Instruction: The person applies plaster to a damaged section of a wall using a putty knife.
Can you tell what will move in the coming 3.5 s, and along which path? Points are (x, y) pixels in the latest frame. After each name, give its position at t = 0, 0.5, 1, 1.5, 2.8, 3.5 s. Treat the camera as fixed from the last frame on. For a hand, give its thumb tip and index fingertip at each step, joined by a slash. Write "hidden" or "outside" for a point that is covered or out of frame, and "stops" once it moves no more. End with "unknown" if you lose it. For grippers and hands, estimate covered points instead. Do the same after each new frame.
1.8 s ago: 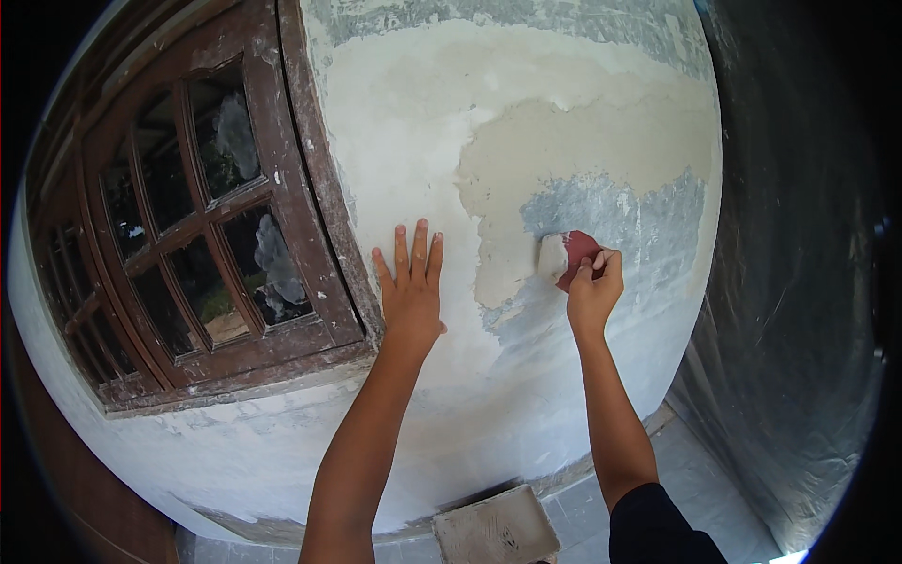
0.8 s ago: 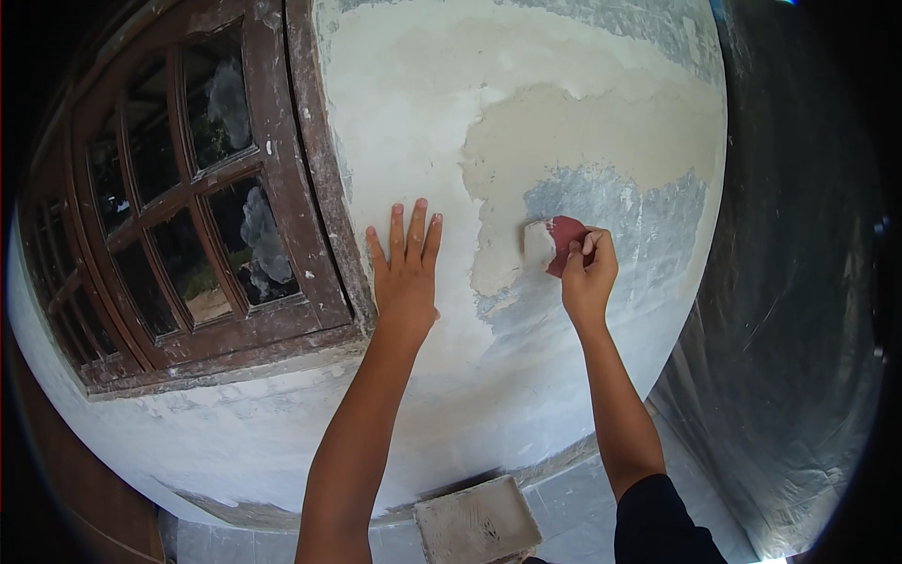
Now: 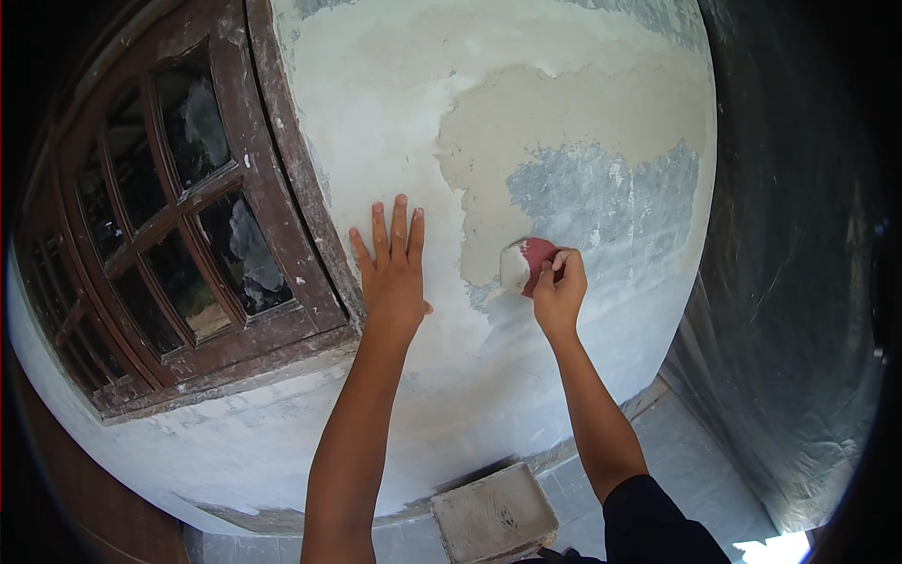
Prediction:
red putty knife: (530, 265) (528, 280) (548, 276) (504, 283) (500, 284) (511, 273)
right hand: (550, 271)/(555, 272) (554, 278)/(562, 281) (557, 280)/(566, 282) (527, 288)/(536, 290) (525, 288)/(533, 289) (537, 276)/(543, 279)

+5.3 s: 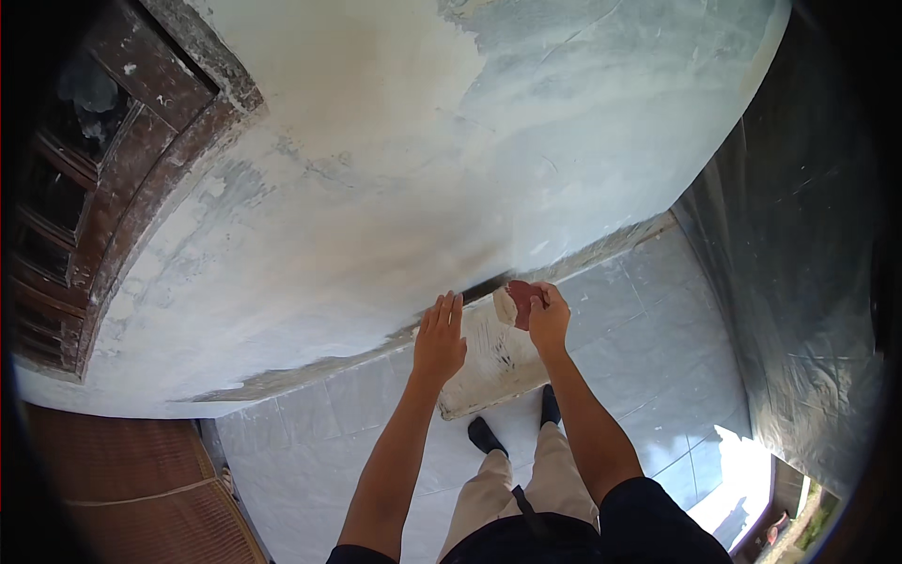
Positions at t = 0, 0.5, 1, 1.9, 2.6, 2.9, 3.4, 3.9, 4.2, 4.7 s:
red putty knife: (517, 303) (525, 346) (531, 372) (533, 379) (529, 383) (529, 379) (531, 356) (540, 290) (562, 222) (578, 89)
left hand: (463, 338)/(458, 295) (475, 397)/(468, 362) (487, 413)/(481, 381) unknown
right hand: (532, 297)/(532, 283) (535, 344)/(535, 334) (536, 370)/(542, 364) (535, 378)/(544, 380) (534, 383)/(542, 381) (535, 378)/(542, 377) (542, 353)/(548, 351) (552, 295)/(555, 283) (576, 233)/(573, 215) (594, 112)/(585, 81)

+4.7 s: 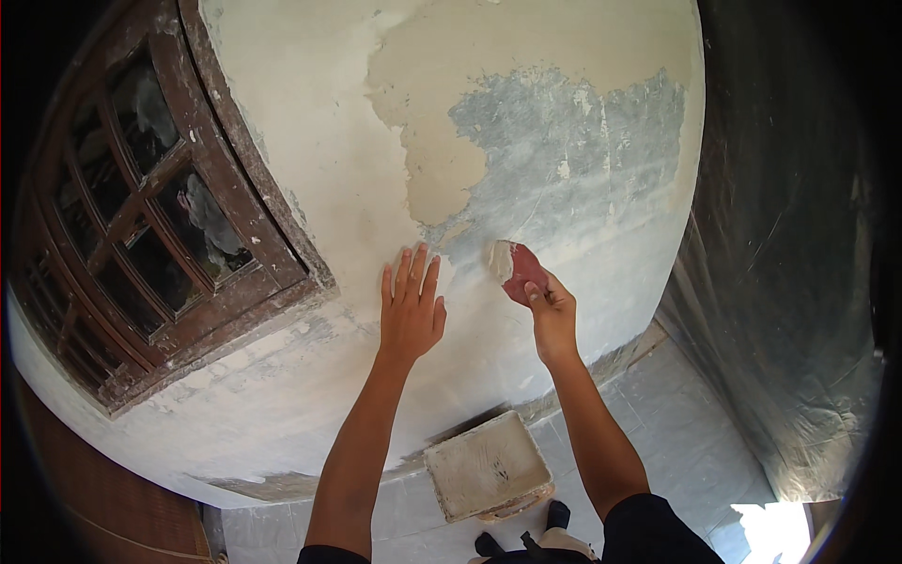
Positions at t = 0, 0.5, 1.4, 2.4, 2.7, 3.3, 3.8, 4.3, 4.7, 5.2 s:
red putty knife: (517, 269) (445, 276) (415, 262) (451, 238) (442, 224) (437, 221) (431, 198) (440, 216) (488, 219) (447, 233)
left hand: (437, 301)/(434, 259) (387, 244)/(379, 204) (368, 249)/(357, 228) (387, 211)/(384, 188) stops
right hand: (527, 284)/(522, 263) (464, 309)/(449, 280) (403, 291)/(405, 263) (479, 232)/(464, 209) (471, 219)/(451, 200) (464, 211)/(444, 193) (465, 199)/(441, 177) (466, 206)/(446, 192) (509, 222)/(514, 206) (474, 231)/(477, 214)

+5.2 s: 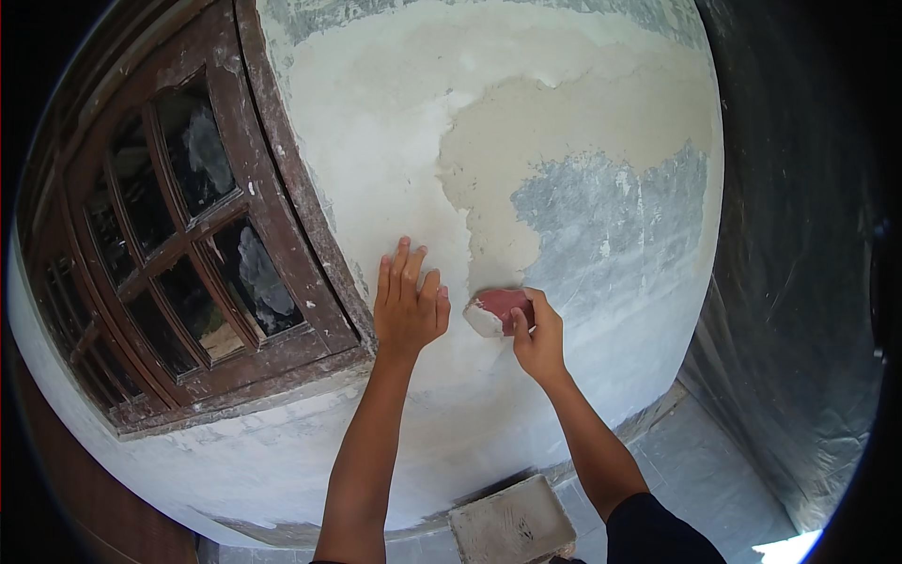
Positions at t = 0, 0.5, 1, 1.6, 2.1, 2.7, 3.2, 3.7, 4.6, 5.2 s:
red putty knife: (496, 310) (542, 300) (530, 295) (497, 303) (549, 289) (556, 293) (504, 309) (555, 293) (526, 301) (503, 308)
right hand: (522, 309)/(525, 292) (562, 302)/(567, 286) (550, 296)/(553, 280) (523, 301)/(522, 286) (567, 292)/(567, 278) (576, 294)/(577, 278) (531, 306)/(532, 289) (574, 294)/(576, 278) (549, 298)/(547, 282) (525, 308)/(527, 291)

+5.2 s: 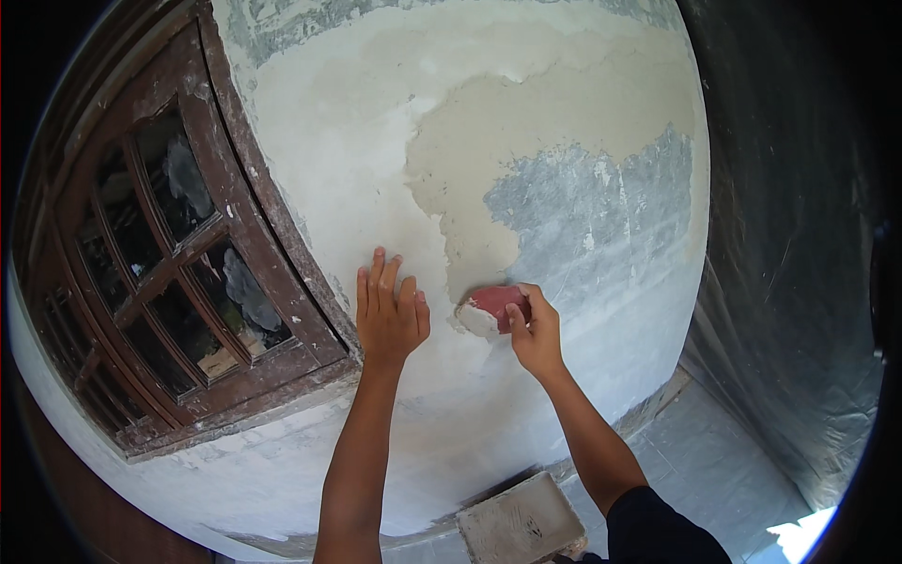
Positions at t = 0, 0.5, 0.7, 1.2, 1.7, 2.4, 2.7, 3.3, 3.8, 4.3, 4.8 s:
red putty knife: (489, 309) (539, 287) (508, 298) (544, 293) (502, 311) (508, 305) (493, 307) (522, 300) (533, 298) (514, 311) (535, 292)
right hand: (512, 307)/(513, 290) (555, 288)/(559, 272) (536, 294)/(537, 278) (562, 297)/(568, 283) (524, 314)/(527, 299) (534, 305)/(540, 290) (523, 306)/(527, 289) (544, 299)/(548, 283) (551, 299)/(555, 284) (535, 310)/(539, 295) (555, 291)/(561, 276)

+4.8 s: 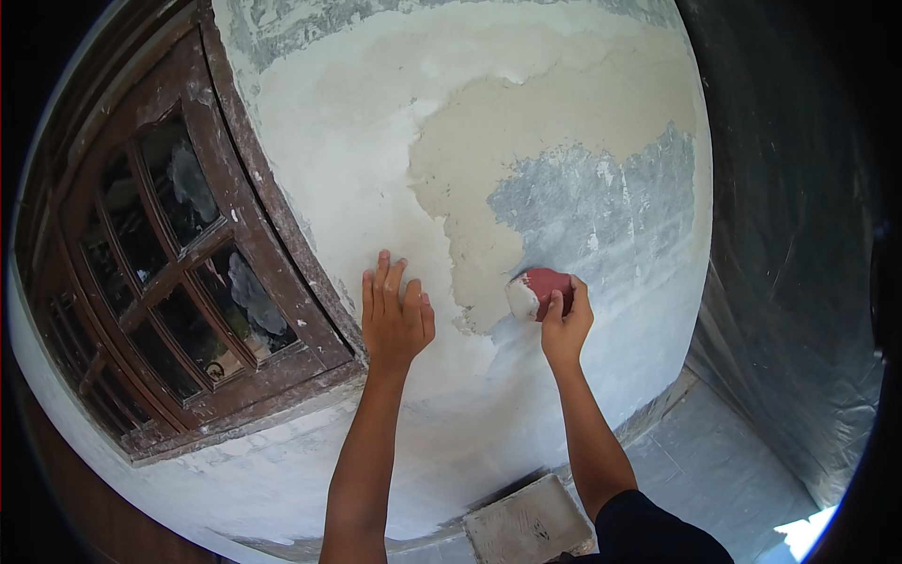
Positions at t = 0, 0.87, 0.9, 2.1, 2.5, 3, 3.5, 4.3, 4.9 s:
red putty knife: (538, 293) (527, 304) (544, 302) (555, 471) (561, 513) (542, 508) (542, 510) (548, 523) (538, 475)
left hand: (418, 296)/(416, 281) (417, 293)/(414, 277) (418, 293)/(414, 278) (504, 497)/(506, 482) (510, 544)/(516, 527) (512, 557)/(517, 541) outside/(513, 549) outside/(506, 555) (484, 502)/(487, 478)
right hand: (558, 292)/(564, 276) (552, 305)/(561, 291) (559, 303)/(569, 291) (567, 470)/(570, 463) (569, 512)/(572, 505) (552, 509)/(548, 507) (550, 509)/(545, 505) (556, 519)/(553, 514) (547, 478)/(548, 468)

